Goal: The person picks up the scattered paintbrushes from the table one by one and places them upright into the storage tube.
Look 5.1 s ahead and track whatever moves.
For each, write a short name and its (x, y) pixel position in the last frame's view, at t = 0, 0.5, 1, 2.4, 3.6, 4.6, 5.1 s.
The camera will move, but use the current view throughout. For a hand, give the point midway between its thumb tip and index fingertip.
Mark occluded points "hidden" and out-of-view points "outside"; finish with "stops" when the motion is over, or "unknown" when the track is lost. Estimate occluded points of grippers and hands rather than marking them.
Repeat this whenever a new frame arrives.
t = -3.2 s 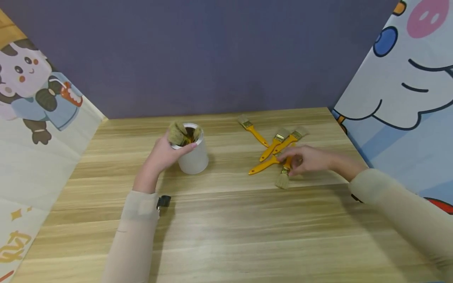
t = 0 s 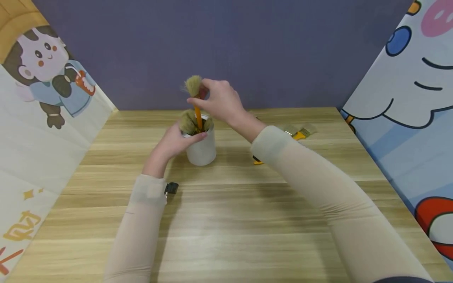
yellow-handled paintbrush: (197, 110) (199, 121) hidden hidden hidden hidden hidden
right hand: (195, 99) (198, 108) (191, 110) (276, 98) (307, 130) (310, 133) (310, 135)

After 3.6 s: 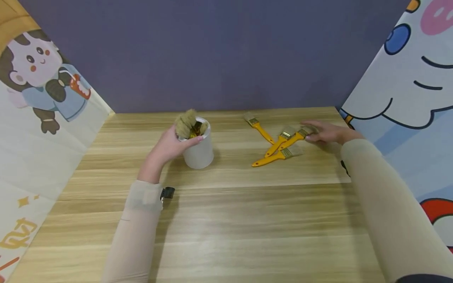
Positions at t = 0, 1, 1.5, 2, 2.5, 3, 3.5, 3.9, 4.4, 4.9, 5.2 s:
yellow-handled paintbrush: (297, 137) (298, 137) (299, 138) (298, 139) (314, 101) (293, 80) (234, 72) (204, 85) (195, 107) (195, 123) hidden
right hand: (305, 130) (308, 134) (309, 136) (311, 136) (326, 98) (303, 72) (242, 62) (208, 75) (196, 95) (195, 114) (192, 113)

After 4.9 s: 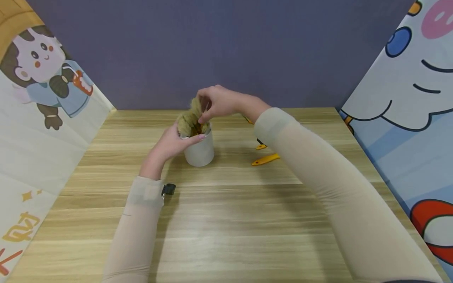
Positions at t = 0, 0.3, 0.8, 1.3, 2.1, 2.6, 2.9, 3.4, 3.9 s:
yellow-handled paintbrush: (261, 147) (261, 147) (261, 147) (261, 147) (261, 147) (261, 147) (261, 147) (261, 147) (285, 134)
right hand: (197, 113) (195, 112) (197, 115) (215, 101) (272, 110) (292, 120) (295, 126) (289, 129) (287, 134)

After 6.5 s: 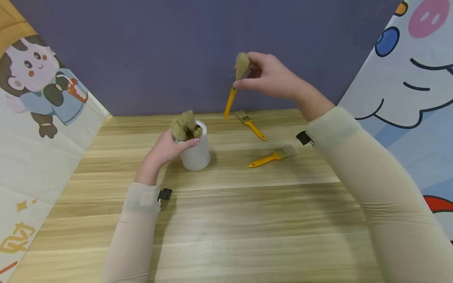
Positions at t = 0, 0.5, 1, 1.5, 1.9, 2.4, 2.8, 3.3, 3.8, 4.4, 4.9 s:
yellow-handled paintbrush: (235, 86) (202, 104) (197, 120) hidden hidden hidden hidden hidden hidden hidden hidden
right hand: (237, 81) (202, 96) (191, 113) (192, 117) (196, 125) (195, 116) (221, 104) (263, 125) (283, 147) (285, 153) (284, 155)

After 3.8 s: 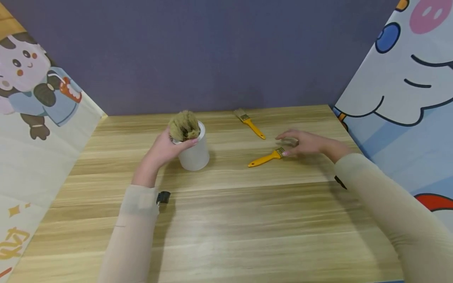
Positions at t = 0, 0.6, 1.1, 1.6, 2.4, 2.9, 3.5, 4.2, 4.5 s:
yellow-handled paintbrush: (273, 155) (274, 155) (273, 156) (273, 156) (272, 155) (274, 144) (255, 97) (199, 100) (196, 104)
right hand: (282, 146) (284, 153) (283, 154) (283, 154) (284, 154) (286, 141) (262, 90) (201, 90) (195, 95)

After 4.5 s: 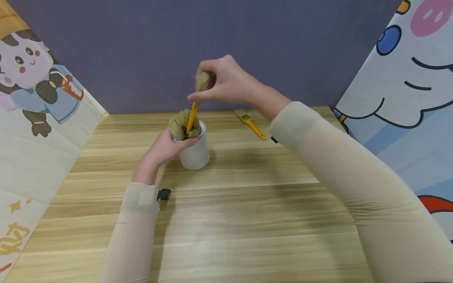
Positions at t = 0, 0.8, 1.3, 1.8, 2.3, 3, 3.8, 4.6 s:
yellow-handled paintbrush: (196, 102) (189, 118) (185, 119) hidden hidden hidden hidden hidden
right hand: (196, 94) (183, 108) (185, 123) (179, 117) (177, 121) (185, 127) (184, 115) (245, 109)

